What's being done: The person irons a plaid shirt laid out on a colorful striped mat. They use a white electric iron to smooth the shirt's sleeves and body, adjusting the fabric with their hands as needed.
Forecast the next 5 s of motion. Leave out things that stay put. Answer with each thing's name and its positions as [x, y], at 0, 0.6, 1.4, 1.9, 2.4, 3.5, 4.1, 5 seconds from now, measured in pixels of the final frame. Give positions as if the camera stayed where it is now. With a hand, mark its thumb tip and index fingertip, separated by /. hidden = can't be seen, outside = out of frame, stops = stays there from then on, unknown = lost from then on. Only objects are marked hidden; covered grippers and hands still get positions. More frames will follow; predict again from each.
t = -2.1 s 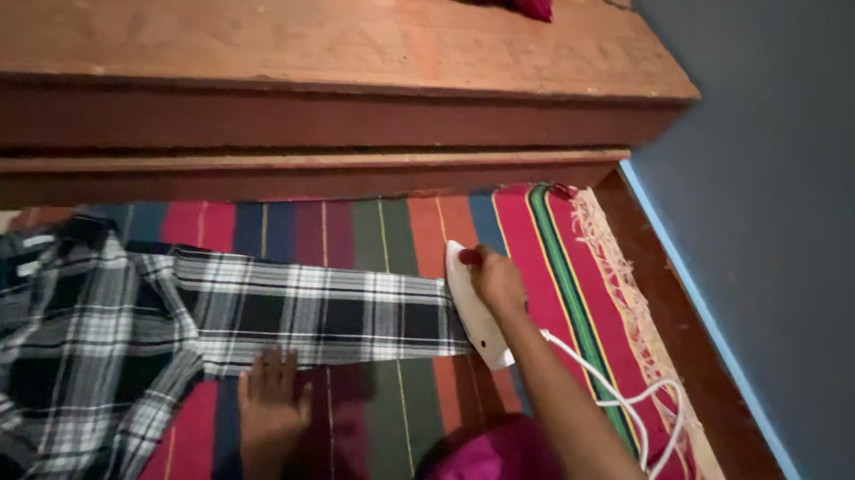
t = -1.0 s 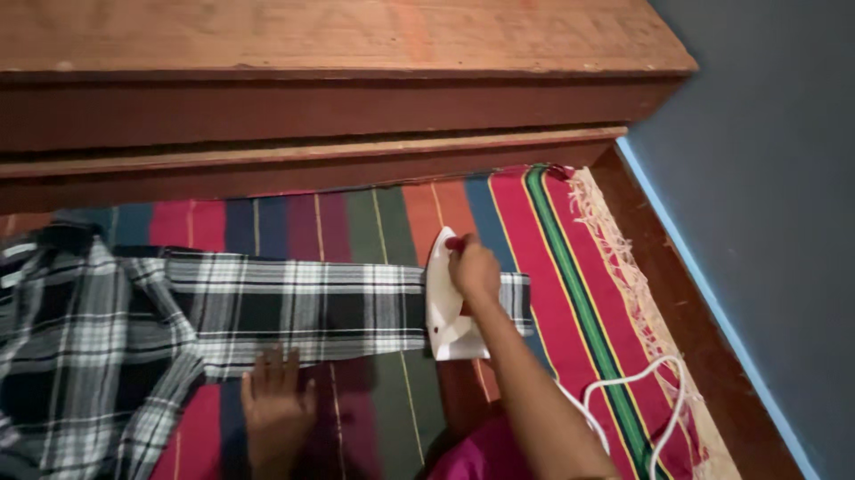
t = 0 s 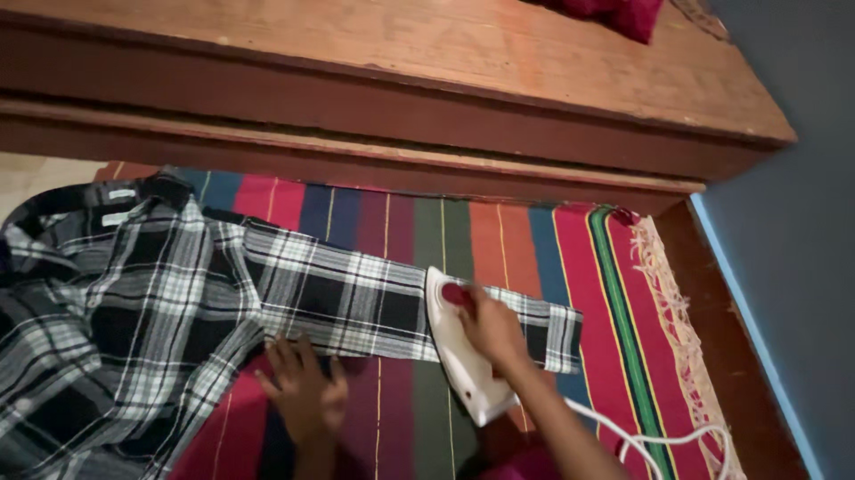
white and red electric iron: [462, 349] [449, 327] [434, 340] [409, 307] [398, 321] [318, 269] [349, 313] [366, 368]
black and white plaid shirt: [174, 309] [174, 309] [174, 309] [174, 309] [174, 309] [174, 309] [174, 309] [158, 333]
left hand: [333, 357]/[297, 334] [309, 348]/[260, 339] [266, 359]/[244, 337] [273, 366]/[250, 344] [267, 367]/[247, 350] [277, 367]/[255, 339] [268, 365]/[228, 346] [239, 360]/[237, 341]
right hand: [462, 308]/[469, 287] [438, 290]/[441, 270] [416, 313]/[409, 295] [390, 271]/[395, 246] [376, 294]/[373, 271] [278, 243]/[274, 220] [307, 310]/[297, 280] [337, 386]/[325, 354]

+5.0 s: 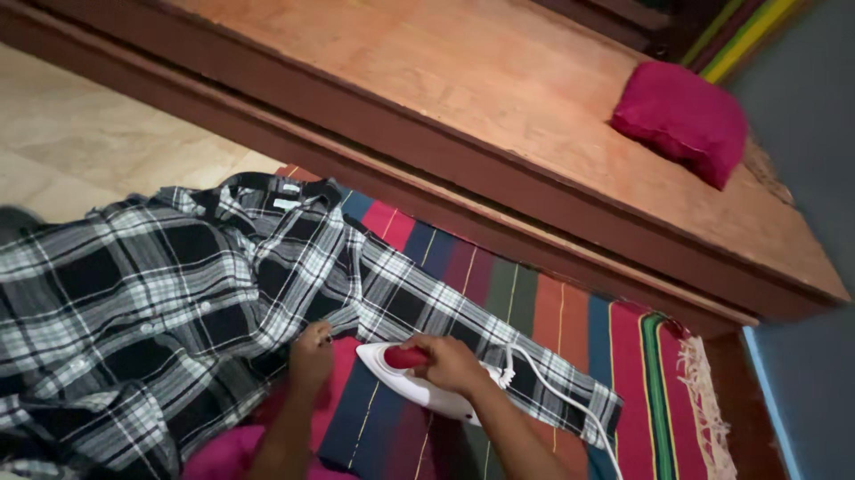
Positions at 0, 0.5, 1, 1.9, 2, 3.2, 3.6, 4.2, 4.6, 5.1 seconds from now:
white and red electric iron: [421, 381] [416, 425] [425, 434] [422, 428] [422, 428] [742, 409] [704, 392] [715, 406] [702, 401] [702, 401]
black and white plaid shirt: [240, 309] [248, 294] [252, 295] [287, 278] [290, 277] hidden [403, 273] stops
left hand: [324, 339]/[326, 324] [321, 340]/[322, 325] [322, 333]/[325, 329] [315, 348]/[317, 339] [316, 347]/[317, 340] unknown
right hand: [410, 376]/[407, 348] [405, 417]/[408, 388] [509, 396]/[500, 382] [445, 443]/[441, 415] [448, 438]/[443, 413] [694, 430]/[730, 427] [663, 419]/[683, 412] [662, 434]/[682, 425] [671, 469]/[693, 466] [570, 395]/[582, 369]

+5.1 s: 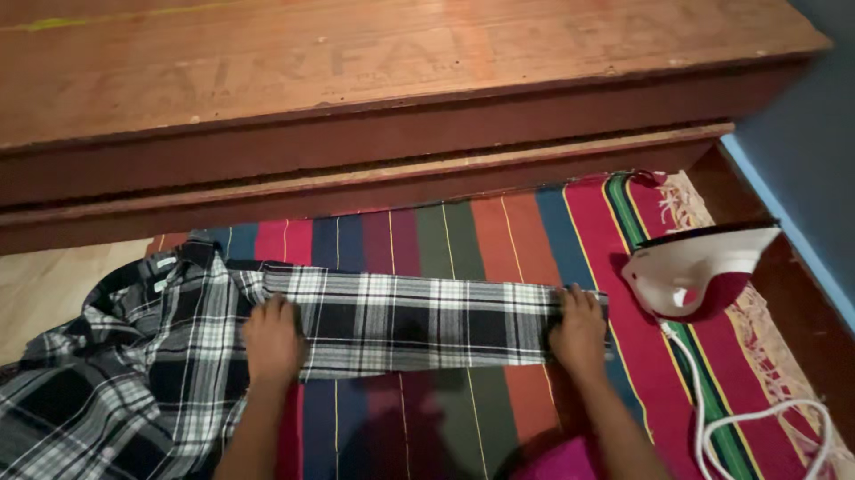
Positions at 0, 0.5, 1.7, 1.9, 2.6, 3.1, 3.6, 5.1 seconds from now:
black and white plaid shirt: [200, 353] [224, 330] outside outside [160, 335] [195, 322] [217, 311] [269, 300]
left hand: [292, 332]/[289, 306] [278, 285]/[277, 266] [38, 248]/[49, 245] [38, 260]/[47, 254] [235, 416]/[227, 389] [233, 385]/[221, 383] [276, 379]/[260, 363] [465, 342]/[471, 335]
right hand: [562, 323]/[563, 289] [560, 312]/[560, 286] outside outside [608, 290]/[602, 274] [605, 345]/[599, 331] [579, 287]/[573, 248] [586, 304]/[576, 292]

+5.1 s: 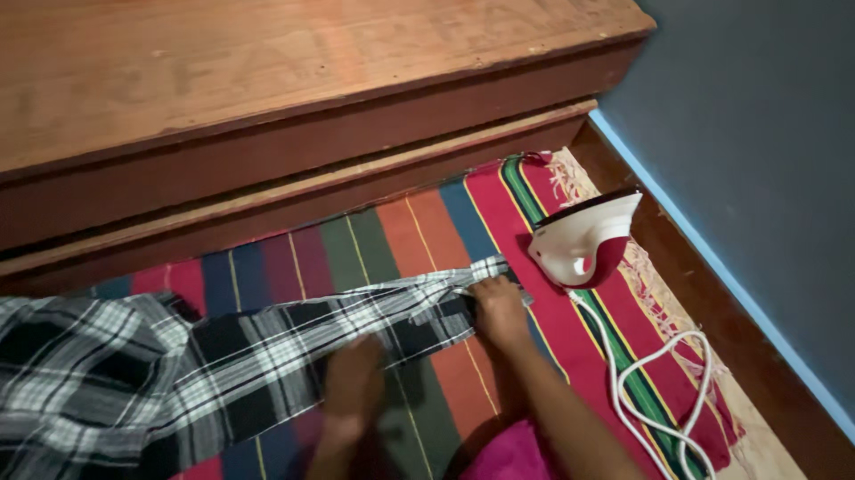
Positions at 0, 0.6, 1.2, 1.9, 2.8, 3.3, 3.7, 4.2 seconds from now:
white and red electric iron: [584, 241] [584, 241] [584, 241] [584, 241] [584, 241] [584, 241] [584, 241] [583, 224]
black and white plaid shirt: [134, 380] [192, 374] [133, 398] stops
left hand: [373, 364]/[379, 355] [450, 318]/[451, 300] [451, 326]/[446, 304] [330, 330]/[300, 307] [201, 406]/[177, 375] [267, 382]/[243, 350] [480, 329]/[468, 299] [478, 322]/[470, 299]
right hand: [480, 298]/[469, 288] [477, 292]/[477, 295] [445, 305]/[456, 277] [453, 305]/[464, 272] [452, 300]/[462, 267] [473, 292]/[475, 269] [596, 326]/[618, 319] [582, 251]/[593, 240]

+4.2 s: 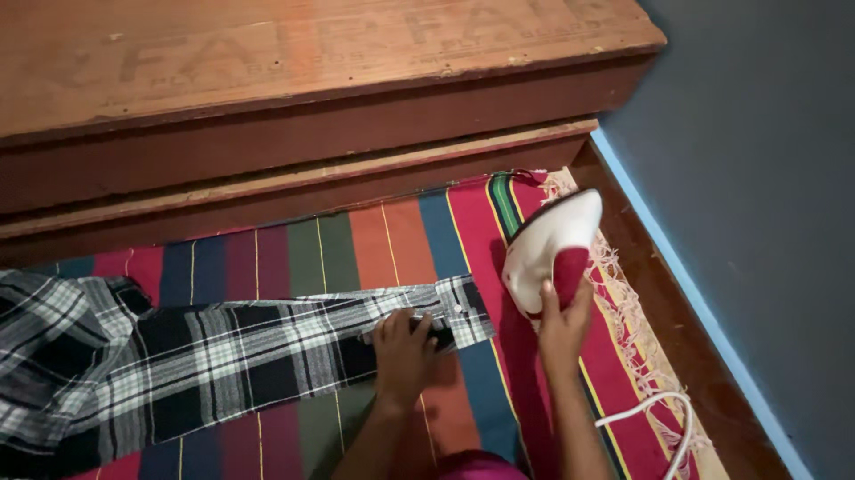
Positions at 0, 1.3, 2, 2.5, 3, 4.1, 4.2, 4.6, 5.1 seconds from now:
white and red electric iron: [552, 253] [447, 344] [435, 363] [426, 364] [393, 367] [332, 341] [327, 343] [334, 399] [308, 374]
left hand: [435, 341]/[429, 316] [380, 359]/[393, 329] [318, 407]/[308, 369] [210, 432]/[182, 400] [197, 438]/[168, 415] [155, 444]/[109, 444] [150, 442]/[98, 448] [146, 441]/[82, 463] [148, 441]/[86, 463]
right hand: [547, 283]/[562, 271] [428, 301]/[438, 282] [418, 318]/[430, 300] [406, 315]/[419, 300] [375, 319]/[383, 310] [308, 292]/[329, 278] [306, 295]/[326, 282] [310, 354]/[328, 336] [277, 326]/[294, 310]

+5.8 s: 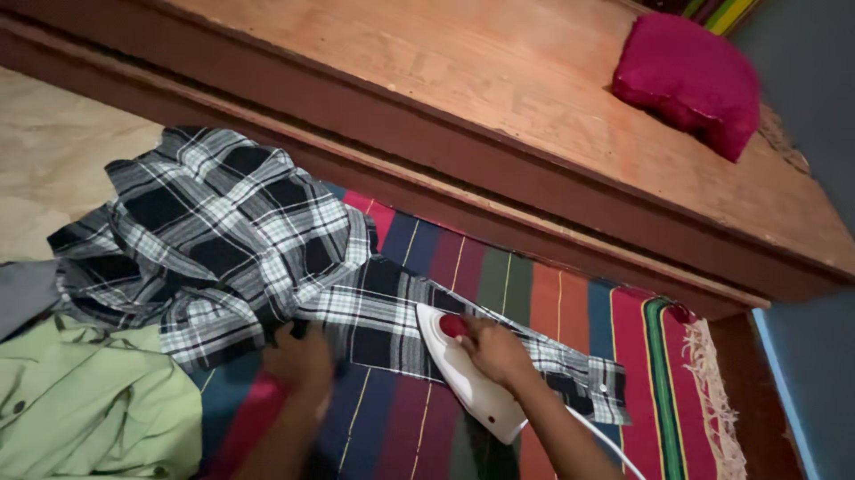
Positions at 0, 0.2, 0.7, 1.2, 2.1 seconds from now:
white and red electric iron: [469, 375] [463, 357] [431, 336] [401, 335] [373, 354]
black and white plaid shirt: [247, 251] [259, 257] [272, 262] [277, 266] [283, 255]
left hand: [314, 329]/[291, 332] [291, 336]/[300, 337] [306, 339]/[303, 337] [300, 336]/[299, 334] [296, 335]/[293, 337]
right hand: [460, 336]/[466, 314] [456, 318]/[465, 302] [419, 303]/[425, 285] [390, 318]/[389, 290] [356, 353]/[355, 325]

